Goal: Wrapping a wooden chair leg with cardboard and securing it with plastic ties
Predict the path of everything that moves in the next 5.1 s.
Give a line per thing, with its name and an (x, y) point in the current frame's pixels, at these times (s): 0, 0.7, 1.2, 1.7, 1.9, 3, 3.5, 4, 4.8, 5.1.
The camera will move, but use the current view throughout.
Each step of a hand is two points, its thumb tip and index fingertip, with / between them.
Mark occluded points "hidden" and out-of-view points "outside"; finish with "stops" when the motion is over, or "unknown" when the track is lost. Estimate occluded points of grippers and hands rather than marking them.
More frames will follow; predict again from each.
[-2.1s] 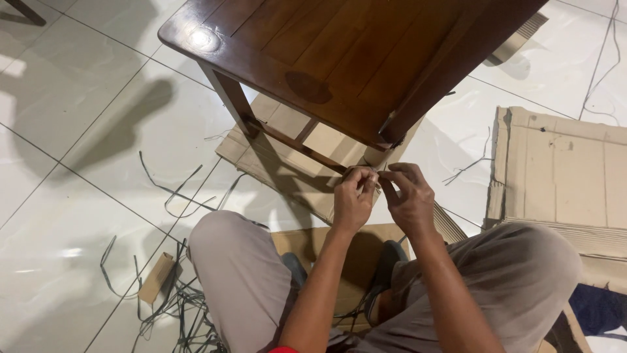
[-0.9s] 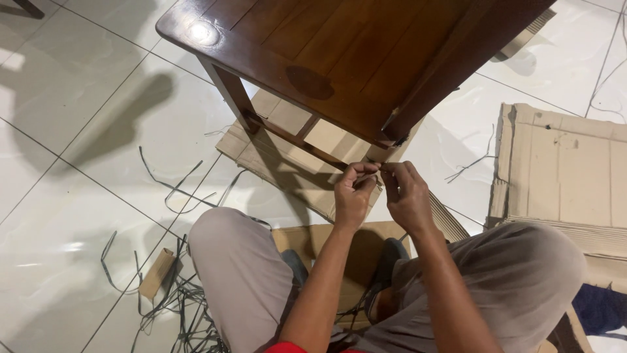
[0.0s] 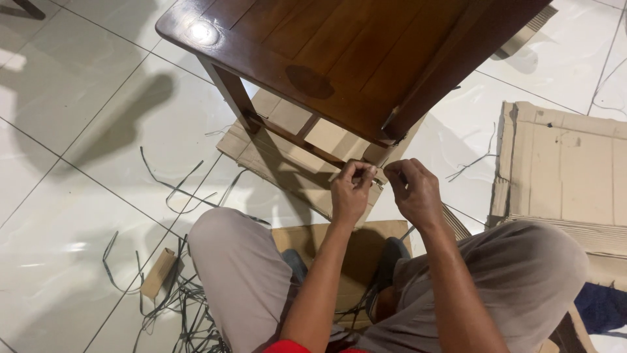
left hand: (371, 169)/(369, 172) (366, 159)/(365, 161) (369, 168)/(371, 169) (361, 161)/(365, 164) (361, 161)/(365, 164) (373, 172)/(372, 175) (377, 177)/(376, 176) (373, 181)/(377, 176) stops
right hand: (389, 174)/(389, 172) (391, 176)/(383, 168) (384, 163)/(377, 163) (384, 170)/(378, 167) (383, 178)/(375, 174) (381, 181)/(379, 176) (387, 174)/(386, 171) (380, 170)/(380, 176) (381, 171)/(377, 168) (385, 177)/(382, 177)

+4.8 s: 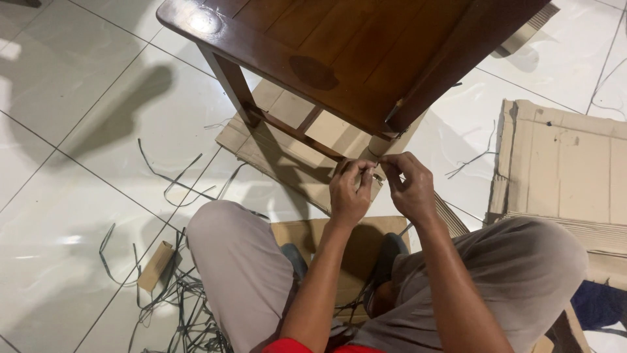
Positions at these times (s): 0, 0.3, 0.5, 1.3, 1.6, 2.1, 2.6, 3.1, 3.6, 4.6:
left hand: (372, 169)/(375, 167) (374, 173)/(377, 171) (374, 173)/(378, 172) (370, 157)/(374, 160) (379, 159)/(377, 160) (379, 167)/(374, 168) (383, 160)/(379, 162) (376, 161)/(374, 163) (377, 164)/(378, 160) (374, 159)/(375, 159)
right hand: (385, 167)/(381, 164) (389, 173)/(386, 173) (386, 168)/(382, 172) (386, 163)/(384, 162) (387, 163)/(382, 161) (391, 161)/(389, 161) (389, 164)/(384, 162) (385, 162)/(382, 162) (383, 163)/(381, 161) (395, 163)/(398, 164)

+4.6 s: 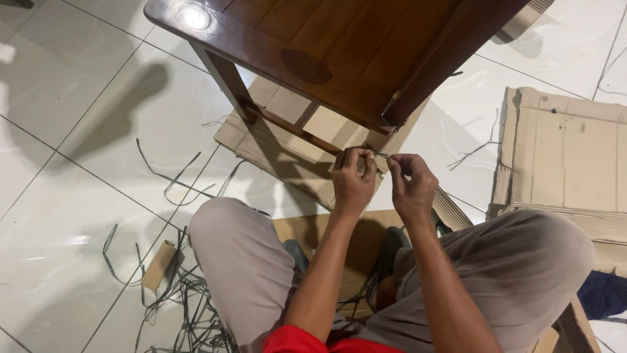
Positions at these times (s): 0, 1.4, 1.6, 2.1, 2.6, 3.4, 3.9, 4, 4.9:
left hand: (371, 156)/(371, 156) (369, 154)/(368, 155) (369, 156)/(369, 157) (368, 156)/(368, 157) (383, 160)/(381, 159) (384, 158)/(384, 160) (372, 166)/(371, 162) (370, 167)/(369, 165) (353, 192)/(353, 192)
right hand: (392, 159)/(394, 160) (394, 155)/(395, 159) (394, 157)/(394, 163) (393, 159)/(393, 166) (384, 167)/(387, 172) (377, 170)/(382, 179) (377, 176)/(379, 183) (374, 180)/(377, 187) (361, 193)/(362, 197)

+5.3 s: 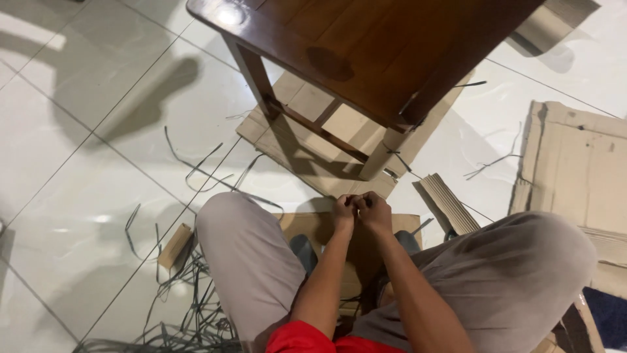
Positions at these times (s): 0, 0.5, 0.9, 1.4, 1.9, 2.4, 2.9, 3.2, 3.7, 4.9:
black plastic tie: hidden hidden hidden hidden (211, 245) (211, 242) (207, 226) (234, 214) (261, 210) (355, 184)
left hand: (356, 196)/(357, 198) (314, 205)/(318, 206) (288, 220)/(290, 223) (276, 234)/(276, 232) (214, 249)/(212, 244) (217, 247)/(211, 246) (213, 234)/(210, 228) (233, 214)/(229, 209) (260, 207)/(259, 206) (345, 166)/(345, 172)
right hand: (359, 197)/(359, 200) (323, 208)/(324, 209) (291, 222)/(292, 223) (285, 237)/(287, 237) (286, 253)/(290, 249) (289, 254)/(291, 248) (287, 251)/(288, 247) (281, 229)/(285, 232) (265, 211)/(265, 215) (369, 194)/(367, 193)

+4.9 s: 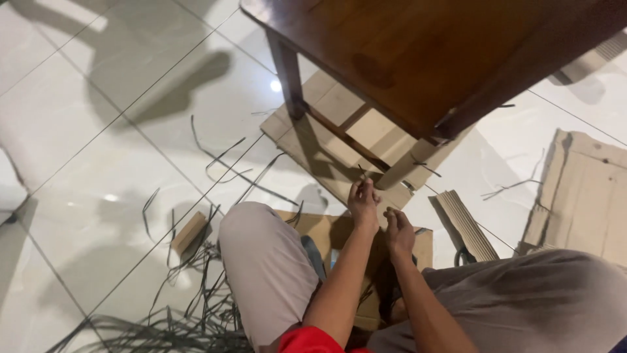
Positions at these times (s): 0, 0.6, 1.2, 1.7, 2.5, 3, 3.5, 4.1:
black plastic tie: (377, 199) (395, 197) (410, 185) (400, 176) (393, 176) (386, 180) (391, 180) (394, 192)
left hand: (370, 179)/(369, 185) (385, 177)/(381, 176) (397, 183)/(395, 166) (394, 168)/(402, 156) (386, 163)/(393, 158) (383, 179)/(382, 177) (387, 181)/(388, 183) (397, 190)/(394, 190)
right hand: (390, 210)/(388, 209) (407, 207)/(404, 216) (435, 185)/(429, 186) (407, 183)/(408, 177) (390, 181)/(403, 177) (389, 182)/(404, 179) (395, 179)/(408, 176) (393, 211)/(390, 207)

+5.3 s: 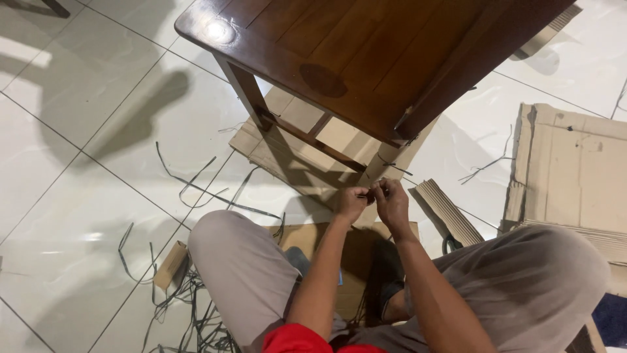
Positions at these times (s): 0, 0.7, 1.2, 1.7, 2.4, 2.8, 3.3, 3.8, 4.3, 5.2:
left hand: (371, 200)/(372, 194) (369, 194)/(370, 191) (373, 190)/(371, 193) (372, 188)/(371, 191) (364, 193)/(367, 190) (365, 191)/(369, 188) (365, 179)/(363, 180) (369, 178)/(372, 181) (370, 195)/(377, 180) (371, 193)/(371, 194)
right hand: (373, 185)/(376, 188) (376, 200)/(379, 205) (382, 213)/(384, 216) (376, 195)/(381, 191) (377, 197)/(377, 189) (376, 197)/(374, 189) (376, 186)/(378, 189) (377, 184)/(377, 187) (381, 188)/(379, 191) (385, 189)/(383, 186)

